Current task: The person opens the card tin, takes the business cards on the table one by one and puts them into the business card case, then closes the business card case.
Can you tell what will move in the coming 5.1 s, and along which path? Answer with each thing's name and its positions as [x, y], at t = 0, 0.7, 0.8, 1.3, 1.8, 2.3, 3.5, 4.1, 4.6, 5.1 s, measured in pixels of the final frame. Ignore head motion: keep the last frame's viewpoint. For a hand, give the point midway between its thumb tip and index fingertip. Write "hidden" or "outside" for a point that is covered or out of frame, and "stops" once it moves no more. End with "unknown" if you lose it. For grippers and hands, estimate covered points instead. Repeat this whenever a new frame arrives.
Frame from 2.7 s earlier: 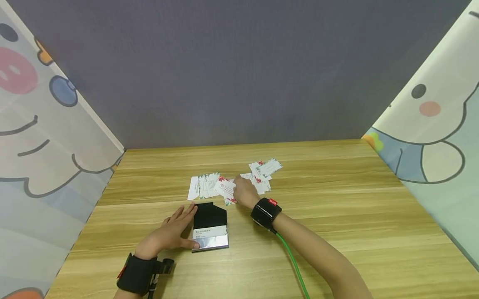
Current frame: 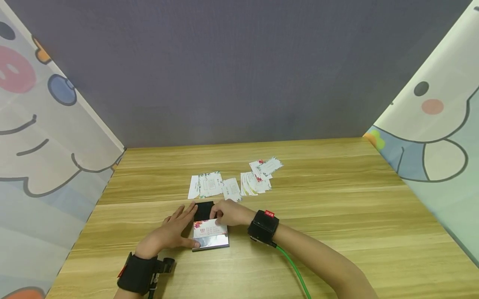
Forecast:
white business card with green leaf corners: [232, 189] [232, 189] [232, 189] [232, 189] [228, 188] [228, 187] [227, 189] [225, 191] [225, 191] [221, 195]
right hand: [211, 227] [211, 232] [211, 232] [214, 218] [227, 197] [229, 195] [232, 196] [231, 195] [229, 188] [223, 192]

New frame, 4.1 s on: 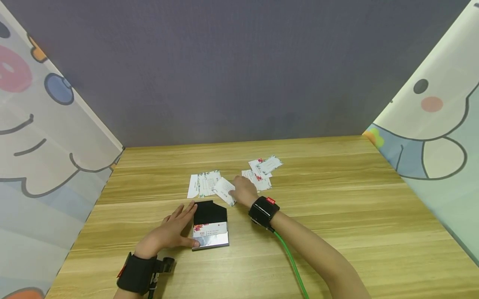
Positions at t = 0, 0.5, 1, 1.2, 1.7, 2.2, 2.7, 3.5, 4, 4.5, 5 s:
white business card with green leaf corners: [225, 190] [225, 190] [221, 195] [216, 200] [210, 214] [210, 222] [209, 227] stops
right hand: [230, 194] [229, 188] [223, 191] [218, 196] [211, 210] [210, 218] [210, 227] [211, 233] [209, 232] [208, 229] [214, 203]

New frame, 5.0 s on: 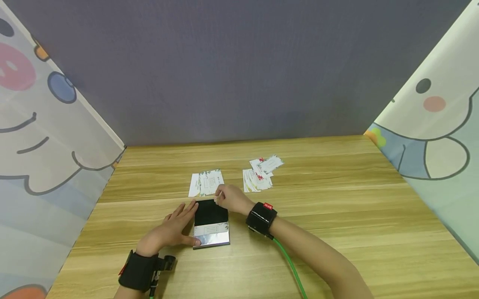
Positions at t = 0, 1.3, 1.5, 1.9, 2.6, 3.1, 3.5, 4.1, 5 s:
white business card with leafy edging: [214, 179] [222, 186] [224, 191] [225, 189] [226, 190] [226, 191] [226, 193] [224, 194] [211, 212]
right hand: [215, 202] [227, 197] [225, 192] [226, 195] [231, 198] [231, 198] [231, 194] [229, 191] [213, 207]

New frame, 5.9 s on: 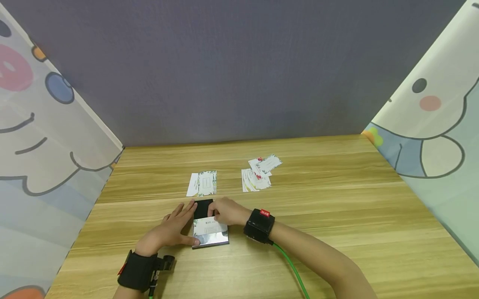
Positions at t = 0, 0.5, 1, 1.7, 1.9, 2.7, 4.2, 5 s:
white business card with green framed text: [207, 183] [207, 183] [207, 183] [207, 183] [207, 183] [216, 182] [231, 186] [228, 189]
mostly plain white business card: [192, 184] [192, 184] [192, 184] [192, 184] [192, 184] [202, 186] [221, 190] [221, 197]
right hand: [210, 223] [211, 228] [210, 230] [208, 206] [209, 197] [218, 199] [232, 190] [233, 197]

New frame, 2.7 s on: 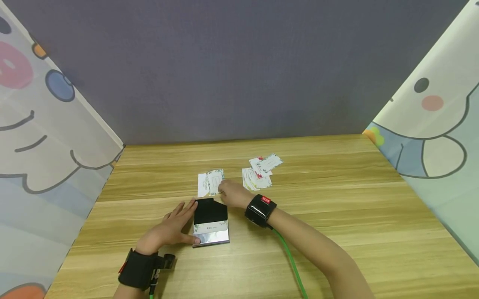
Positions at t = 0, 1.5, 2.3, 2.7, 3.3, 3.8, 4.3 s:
white business card with green framed text: [216, 181] [232, 186] [229, 188] [229, 190] [230, 192] [229, 187] [229, 181]
mostly plain white business card: [203, 185] [222, 189] [222, 196] stops
right hand: [218, 199] [233, 189] [233, 196] [232, 194] [232, 189] [234, 184] [234, 178]

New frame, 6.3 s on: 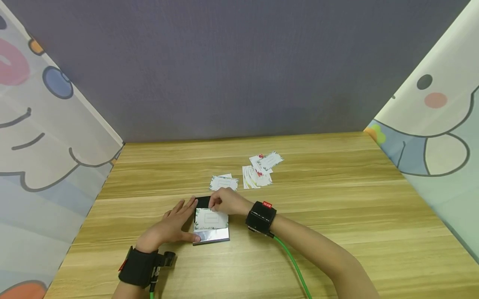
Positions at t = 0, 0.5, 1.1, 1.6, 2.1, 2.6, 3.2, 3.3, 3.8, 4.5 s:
right hand: [208, 214] [207, 219] [207, 225] [205, 226] [211, 205] [224, 189] [229, 188] [229, 188] [230, 189] [230, 181]

